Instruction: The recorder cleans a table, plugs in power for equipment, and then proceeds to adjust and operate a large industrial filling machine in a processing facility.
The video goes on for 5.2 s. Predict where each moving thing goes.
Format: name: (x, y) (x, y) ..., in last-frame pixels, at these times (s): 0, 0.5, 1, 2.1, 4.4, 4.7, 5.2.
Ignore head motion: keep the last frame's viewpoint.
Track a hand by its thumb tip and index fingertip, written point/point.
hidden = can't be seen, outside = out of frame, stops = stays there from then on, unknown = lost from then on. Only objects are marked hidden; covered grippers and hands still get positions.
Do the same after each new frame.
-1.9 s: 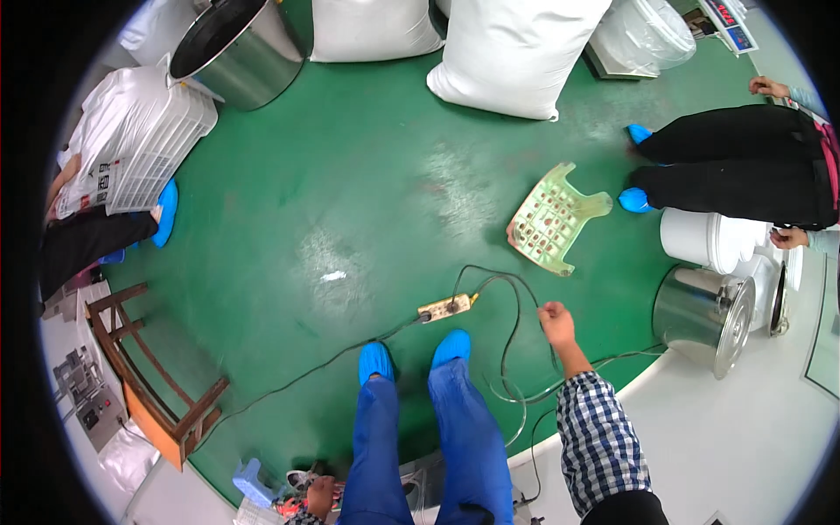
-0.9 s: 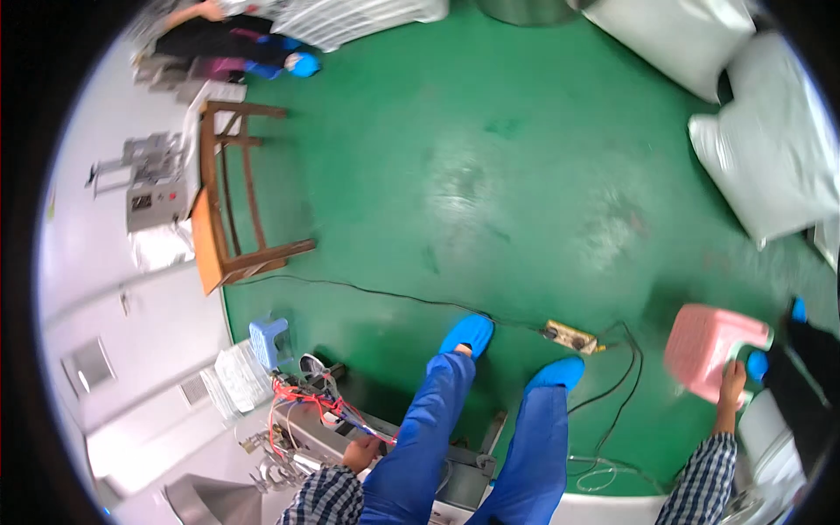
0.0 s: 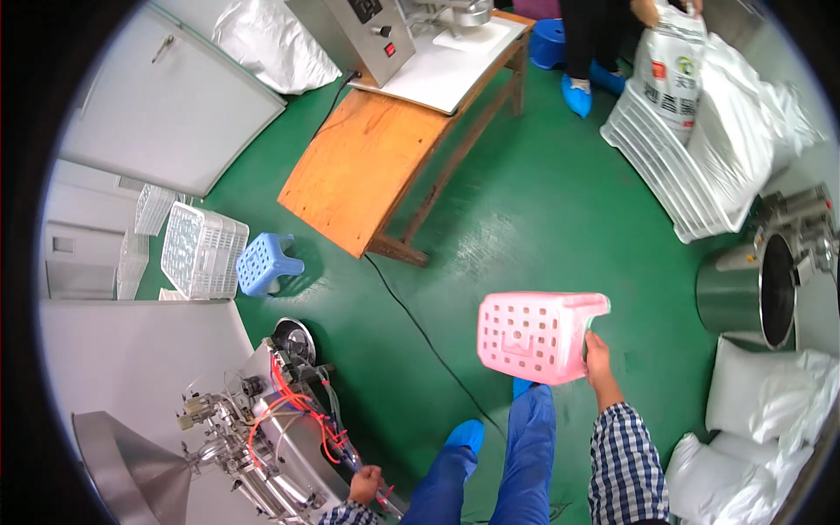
stacked pink and green plastic stools: (535, 336) (503, 277) stops
left hand: (380, 469)/(382, 472) (430, 439)/(434, 446) (341, 251)/(349, 257) (342, 248)/(354, 258) (240, 350)/(248, 354) (212, 271)/(215, 274) (242, 140)/(245, 145)
right hand: (591, 331)/(584, 333) (576, 268)/(578, 276) (560, 153)/(561, 167) (525, 90)/(511, 98) (370, 217)/(376, 216) (335, 216)/(341, 214) (319, 225)/(328, 235)

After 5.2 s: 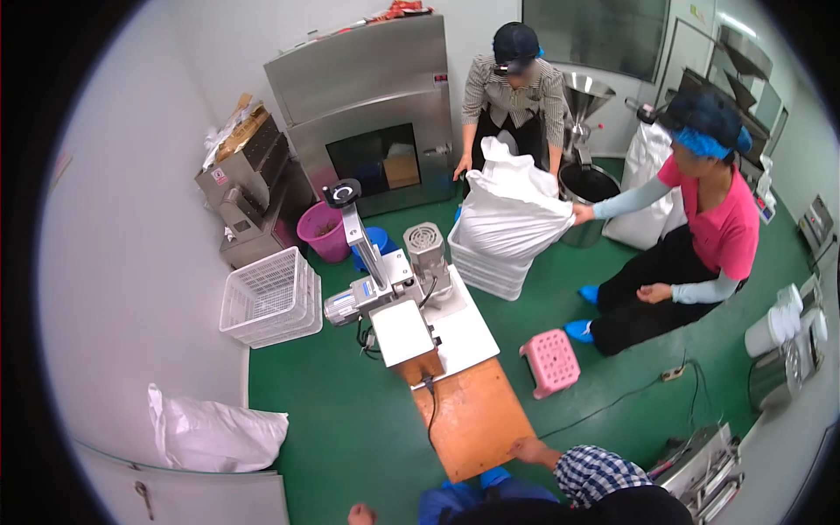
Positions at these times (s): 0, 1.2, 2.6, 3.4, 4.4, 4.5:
left hand: (370, 503)/(373, 504) (425, 436)/(423, 437) (364, 515)/(367, 510) outside (432, 524)/(433, 522) outside/(432, 523)
right hand: (517, 450)/(520, 449) outside outside outside outside outside

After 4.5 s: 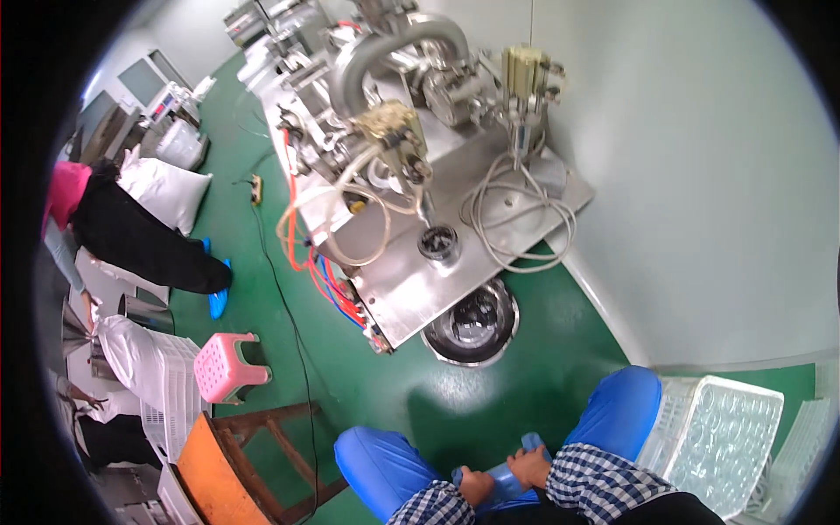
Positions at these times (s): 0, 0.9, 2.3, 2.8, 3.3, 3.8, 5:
small jar of black paste: (438, 244) (438, 244) (452, 409) (479, 358) (508, 338) hidden (527, 329)
steel bowl with black residue: (470, 322) (470, 322) (471, 326) (566, 317) (622, 312) (552, 291) (431, 293)
left hand: (487, 484)/(484, 485) (434, 340)/(410, 318) (471, 421)/(435, 402) (497, 372)/(464, 347) (516, 357)/(496, 332) (523, 349)/(511, 336) (422, 363)/(434, 371)
right hand: (527, 483)/(516, 459) (573, 304)/(573, 286) (488, 355)/(493, 357) (615, 311)/(618, 310) (684, 338)/(680, 330) (639, 323)/(634, 312) (560, 208)/(572, 197)

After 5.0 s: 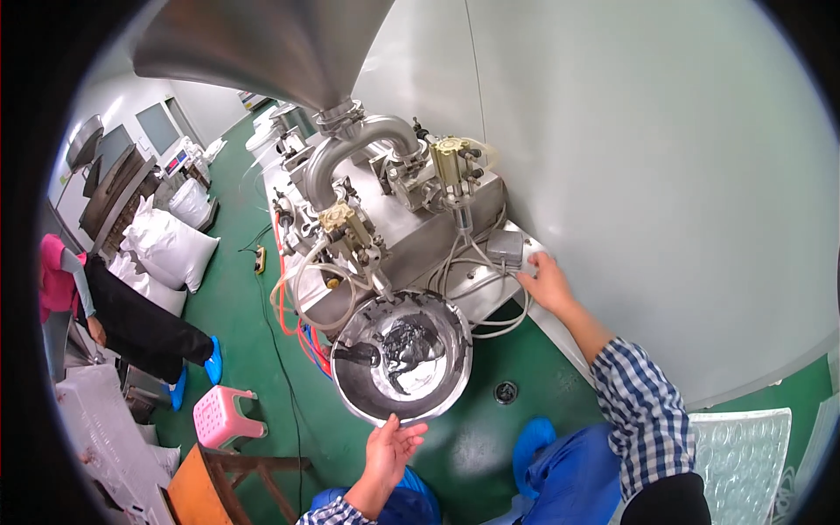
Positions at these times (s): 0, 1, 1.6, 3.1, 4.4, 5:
steel bowl with black residue: (402, 357) (404, 356) (400, 351) (410, 351) (411, 348) (426, 338)
gray pedal switch with cable: (505, 247) (515, 249) (689, 399) (546, 381) (525, 393) (525, 393)
left hand: (392, 416)/(403, 424) (395, 418)/(403, 426) (392, 409)/(399, 417) (393, 413)/(406, 425) (418, 402)/(432, 402) (361, 413)/(365, 416)
right hand: (520, 276)/(532, 265) (512, 266)/(531, 238) (693, 414)/(681, 395) (547, 408)/(548, 379) (487, 381)/(489, 384) (486, 369)/(489, 369)

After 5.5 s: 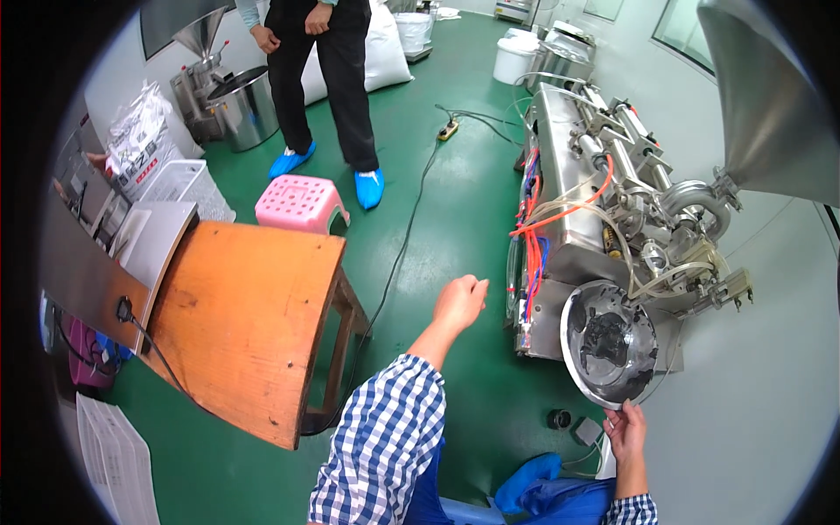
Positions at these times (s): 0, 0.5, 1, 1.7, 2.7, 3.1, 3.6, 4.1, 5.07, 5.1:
steel bowl with black residue: (609, 344) (606, 342) (612, 345) (603, 343) (602, 346) (600, 348) (605, 350) (624, 361) stops
left hand: (488, 286)/(481, 298) (486, 288)/(477, 297) (504, 293)/(493, 296) (489, 293)/(480, 296) (502, 286)/(497, 289) (506, 279)/(503, 280) (505, 279)/(500, 282) (506, 279)/(502, 282) (540, 294)/(533, 288) (541, 294)/(533, 289)
right hand: (631, 400)/(628, 401) (628, 401)/(626, 402) (635, 402)/(632, 400) (629, 401)/(627, 400) (621, 405)/(616, 402) (620, 408)/(618, 405) (635, 411)/(633, 406) (655, 417)/(650, 415) stops

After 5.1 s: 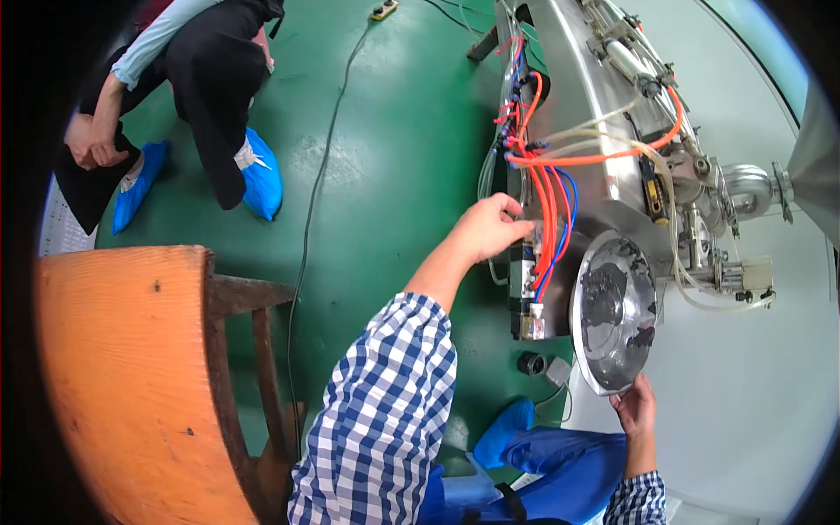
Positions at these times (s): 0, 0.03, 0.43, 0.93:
steel bowl with black residue: (614, 312) (614, 313) (609, 313) (594, 313)

